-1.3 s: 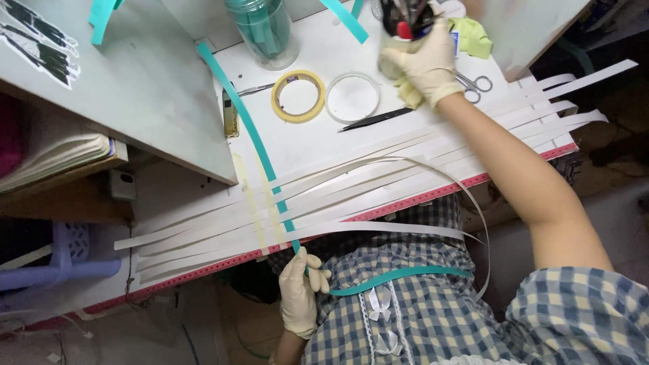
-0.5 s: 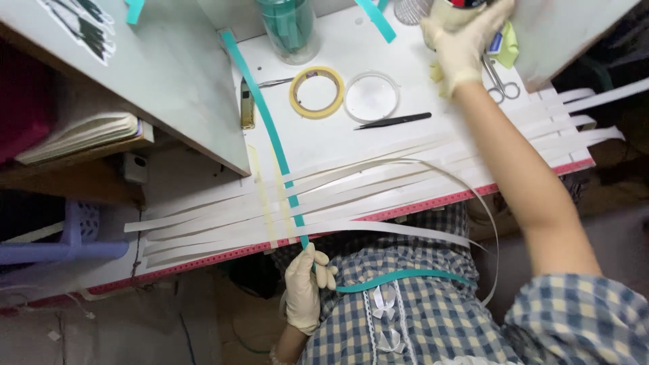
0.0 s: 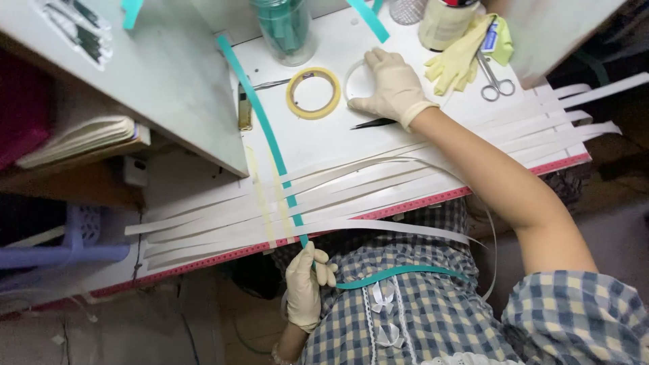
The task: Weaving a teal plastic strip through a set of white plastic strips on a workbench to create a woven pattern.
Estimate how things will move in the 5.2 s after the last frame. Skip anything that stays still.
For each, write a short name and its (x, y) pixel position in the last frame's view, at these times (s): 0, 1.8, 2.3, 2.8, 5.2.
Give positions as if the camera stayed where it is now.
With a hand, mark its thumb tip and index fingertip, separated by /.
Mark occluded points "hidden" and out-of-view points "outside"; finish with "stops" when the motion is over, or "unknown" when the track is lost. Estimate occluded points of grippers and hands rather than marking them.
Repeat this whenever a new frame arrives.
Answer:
round white lid: (365, 83) (483, 69) stops
yellow masking tape roll: (313, 93) (313, 93) (310, 92) (427, 84) (420, 89)

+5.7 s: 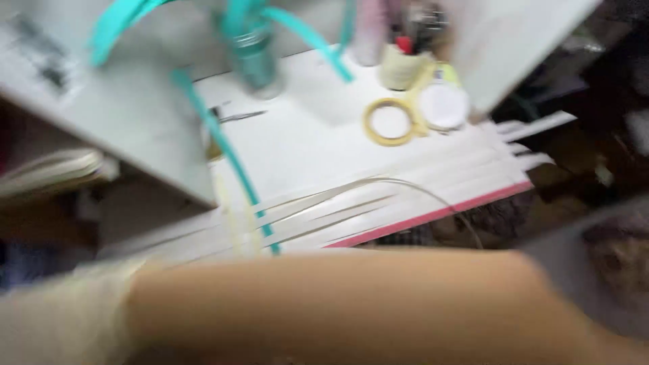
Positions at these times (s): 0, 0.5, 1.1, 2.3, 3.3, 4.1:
clear jar of teal strips: (253, 57) (253, 57) (280, 25) (305, 90) hidden (326, 66)
long teal plastic strip: (268, 231) (289, 240) (282, 244) stops
left hand: (295, 280)/(313, 300) (303, 262)/(326, 270) (297, 263)/(320, 275) (290, 261)/(314, 271) stops
right hand: outside/(18, 345) (243, 101)/(218, 99) (282, 58)/(254, 54) (268, 107)/(296, 73) unknown

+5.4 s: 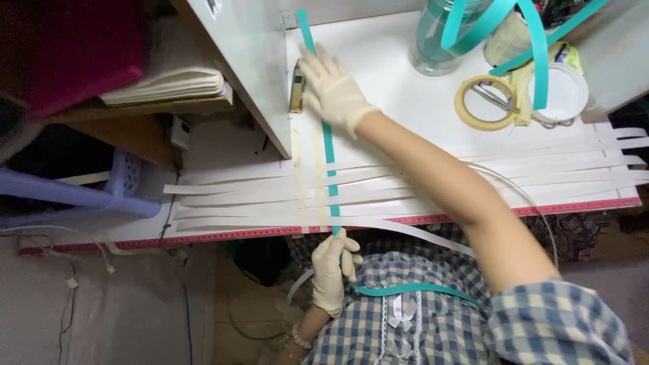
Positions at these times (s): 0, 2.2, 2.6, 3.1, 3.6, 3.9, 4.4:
long white plastic strip: (396, 171) (396, 171) (396, 171) (396, 171) (396, 171) (415, 164) (413, 166)
long white plastic strip: (406, 229) (406, 229) (406, 229) (402, 226) (414, 222) (417, 221) (418, 218)
right hand: (306, 97)/(297, 65) (326, 117)/(323, 88) (360, 240)/(347, 204) (393, 225)/(366, 215) (466, 220)/(441, 209) (523, 224)/(504, 211) (558, 203)/(541, 190)

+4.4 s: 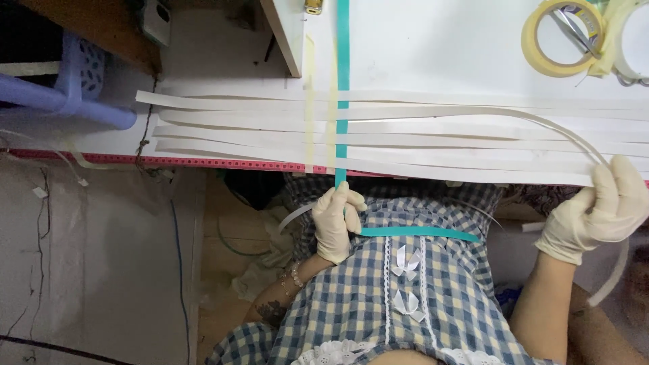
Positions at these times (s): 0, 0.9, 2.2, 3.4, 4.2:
long white plastic strip: (436, 173) (424, 168) (407, 155) (429, 167) (429, 167)
right hand: (611, 184)/(599, 167) outside outside (636, 197)/outside outside

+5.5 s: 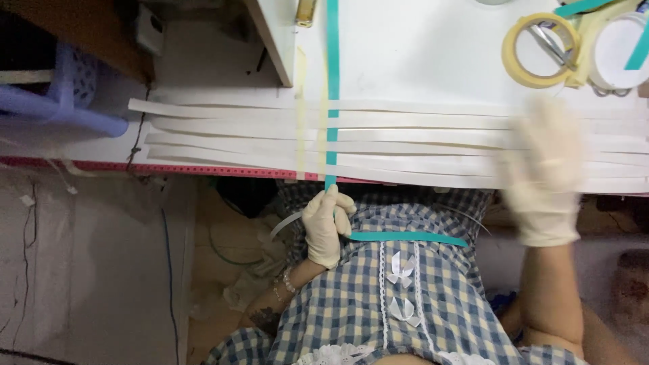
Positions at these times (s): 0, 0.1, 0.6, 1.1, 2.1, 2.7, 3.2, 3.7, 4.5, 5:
long white plastic strip: (426, 178) (426, 178) (426, 178) (426, 178) (426, 178) (426, 178) (426, 178) (426, 178) (445, 180) (439, 179)
left hand: (331, 187)/(352, 205) (331, 186)/(352, 203) (333, 186)/(355, 205) (332, 194)/(353, 214) (245, 298)/(234, 320) (348, 200)/(344, 134) (337, 192)/(341, 103) (338, 191)/(340, 103) (344, 189)/(343, 102) (346, 187)/(344, 102)
right hand: (506, 151)/(520, 118) (433, 161)/(440, 121) (314, 108)/(323, 49) (317, 60)/(328, 13) unknown

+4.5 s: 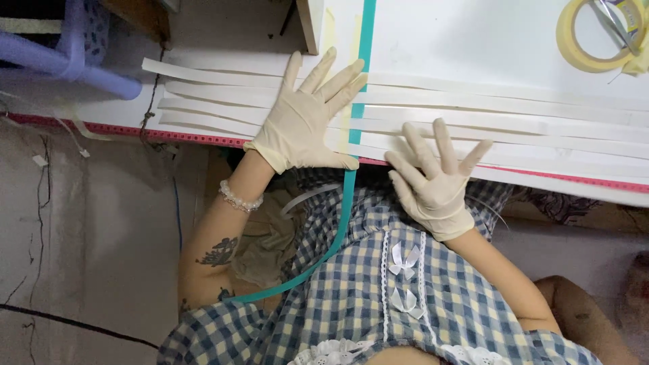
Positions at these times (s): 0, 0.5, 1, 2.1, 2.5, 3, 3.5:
left hand: (361, 172)/(368, 76) (363, 170)/(370, 76) (363, 171)/(369, 77) (361, 170)/(367, 78) (359, 171)/(367, 78) (374, 186)/(378, 76) (392, 187)/(396, 88)
right hand: (391, 170)/(384, 149) (383, 174)/(374, 151) (372, 164)/(384, 125) (360, 136)/(386, 92) (364, 131)/(390, 76) (362, 166)/(376, 106) (618, 90)/outside

